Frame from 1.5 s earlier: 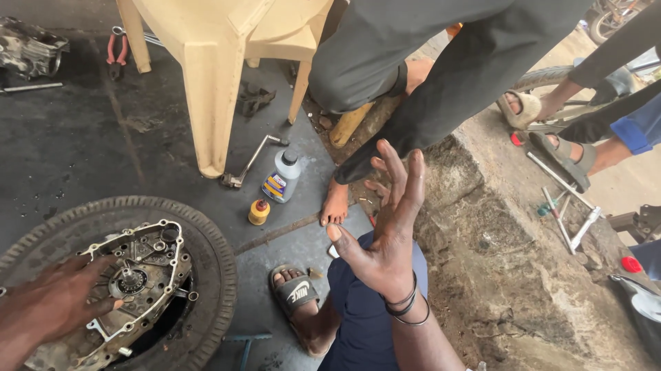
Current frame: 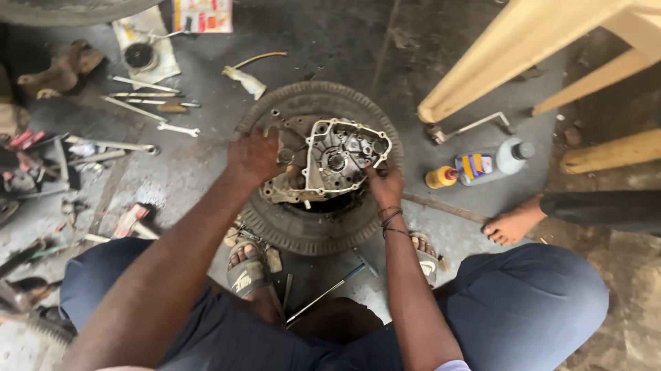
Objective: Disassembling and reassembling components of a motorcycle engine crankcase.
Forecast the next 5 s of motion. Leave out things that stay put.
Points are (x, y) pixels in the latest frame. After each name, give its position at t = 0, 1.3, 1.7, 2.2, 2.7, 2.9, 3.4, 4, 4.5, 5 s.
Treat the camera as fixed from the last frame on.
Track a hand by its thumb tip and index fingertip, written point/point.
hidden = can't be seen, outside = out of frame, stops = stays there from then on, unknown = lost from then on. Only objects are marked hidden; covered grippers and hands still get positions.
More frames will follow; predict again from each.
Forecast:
metal engine crankcase: (322, 160) (310, 159) (312, 156) (319, 151) (315, 153) (313, 155) (309, 152) (311, 148) (318, 146) (315, 144)
left hand: (290, 171)/(273, 126) (295, 149)/(258, 138) (294, 150)/(257, 135) (290, 150)/(268, 166) (288, 150)/(258, 162) (290, 150)/(258, 160) (248, 152)/(246, 155) (255, 158)/(253, 157) (249, 161)/(246, 159) (247, 163)/(246, 162)
right hand: (367, 165)/(378, 160) (367, 169)/(377, 159) (366, 170)/(377, 159) (373, 161)/(386, 144) (372, 164)/(380, 144) (374, 162)/(382, 145) (372, 157)/(382, 148) (385, 158)/(373, 149) (384, 158)/(375, 148) (376, 156)/(369, 147)

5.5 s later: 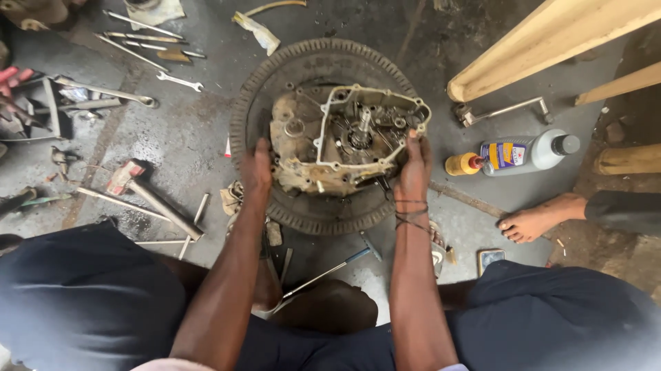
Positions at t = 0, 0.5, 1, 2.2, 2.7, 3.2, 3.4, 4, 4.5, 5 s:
metal engine crankcase: (346, 139) (352, 165) (349, 169) (345, 152) (349, 150) (349, 163) (333, 173) (347, 158) (341, 161) (336, 159)
left hand: (263, 140)/(262, 146) (272, 172)/(272, 170) (268, 171)/(276, 171) (264, 151)/(267, 147) (250, 152)/(260, 149) (249, 154)/(245, 168) (255, 169)/(250, 182) (298, 128)/(276, 142) (293, 126)/(271, 139) (286, 129)/(265, 149)
right hand: (413, 135)/(412, 127) (414, 177)/(414, 168) (412, 175)/(412, 163) (401, 160)/(406, 148) (416, 138)/(425, 128) (437, 153)/(433, 146) (407, 168)/(404, 165) (420, 136)/(426, 147) (410, 122)/(421, 143) (405, 113)/(412, 129)

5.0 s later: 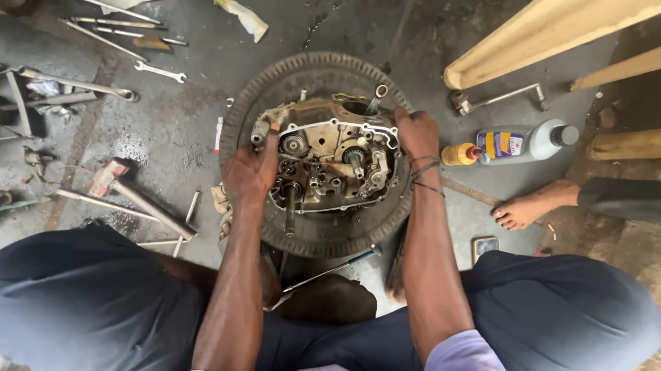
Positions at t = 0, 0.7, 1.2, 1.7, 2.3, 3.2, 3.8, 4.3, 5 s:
metal engine crankcase: (328, 157) (323, 154) (322, 157) (321, 158) (327, 144) (327, 144) (333, 137) (324, 146) (324, 146)
left hand: (274, 130)/(254, 148) (265, 124)/(250, 133) (265, 127)/(247, 136) (262, 127)/(247, 144) (270, 126)/(252, 143) (277, 120)/(247, 139) (281, 113)/(260, 139) (283, 92)/(240, 62) (275, 139)/(258, 111)
right hand: (401, 106)/(408, 122) (400, 144)/(400, 147) (401, 154)/(399, 149) (395, 157)/(388, 147) (395, 148)/(381, 141) (394, 151)/(384, 144) (403, 144)/(398, 137) (320, 139)/(319, 121) (310, 127)/(285, 114)

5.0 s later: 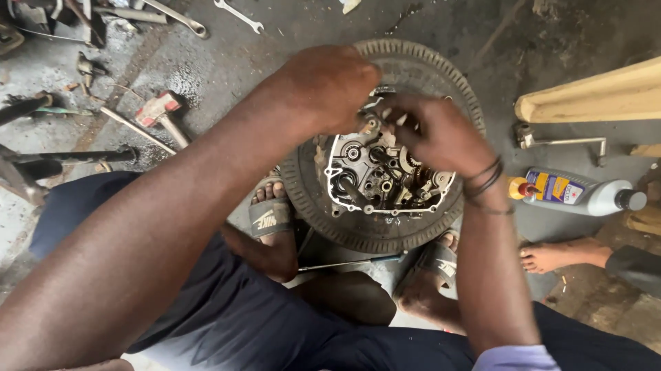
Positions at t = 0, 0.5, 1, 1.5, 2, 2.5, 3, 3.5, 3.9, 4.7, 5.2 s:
wire with tan connector: hidden (332, 24) (370, 75) (373, 70) (373, 70) (373, 70) hidden hidden hidden hidden hidden
left hand: (359, 127)/(351, 93) (294, 35)/(283, 33) (365, 114)/(352, 88) (338, 119)/(353, 97) (329, 164)/(334, 156) (330, 157)/(333, 151) (373, 130)/(378, 58) (398, 131)/(397, 25) (400, 151)/(410, 45) (427, 178)/(459, 84) (423, 169)/(452, 77)
right hand: (398, 127)/(379, 105) (507, 137)/(515, 120) (385, 217)/(392, 196) (389, 185)/(386, 163) (359, 195)/(363, 164) (357, 188)/(358, 159) (388, 202)/(384, 179) (330, 253)/(316, 237) (250, 168)/(250, 159) (250, 164)/(253, 144) (273, 174)/(271, 159)

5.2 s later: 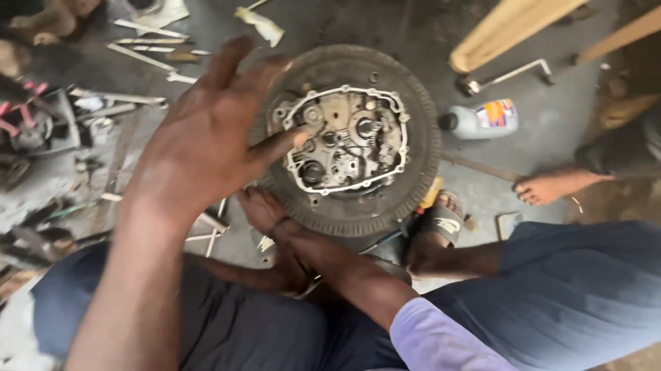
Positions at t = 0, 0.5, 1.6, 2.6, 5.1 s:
metal engine crankcase: (343, 139) (343, 139) (343, 139) (343, 139) (368, 41)
worn rubber tire: (344, 140) (344, 140) (344, 140) (344, 140) (342, 90)
dirty cloth rag: hidden (246, 202) (193, 155) (275, 172) hidden
left hand: (307, 140)/(288, 56) (304, 133)/(275, 50) (197, 134)/(187, 128) (266, 179)/(254, 179) (240, 71)/(228, 67)
right hand: (247, 202)/(240, 190) (262, 204)/(253, 195) (269, 180)/(263, 170) (330, 210)/(315, 213) (451, 151)/(422, 150)

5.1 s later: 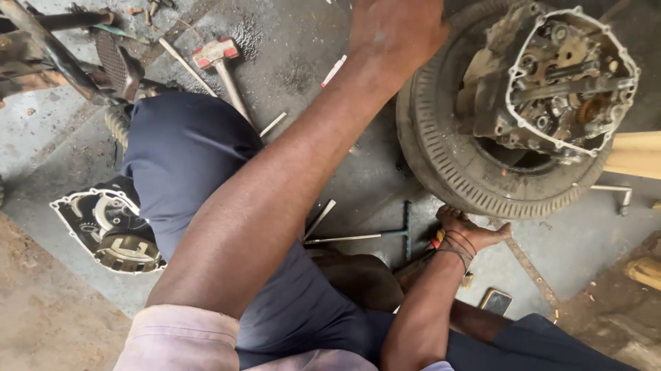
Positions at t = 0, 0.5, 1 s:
metal engine crankcase: (558, 85) (514, 101) hidden
worn rubber tire: (506, 111) (479, 113) hidden
left hand: (438, 24)/(428, 12) (457, 21)/(449, 1) unknown
right hand: (511, 223)/(479, 202) (444, 206)/(420, 181) (347, 146)/(353, 131)

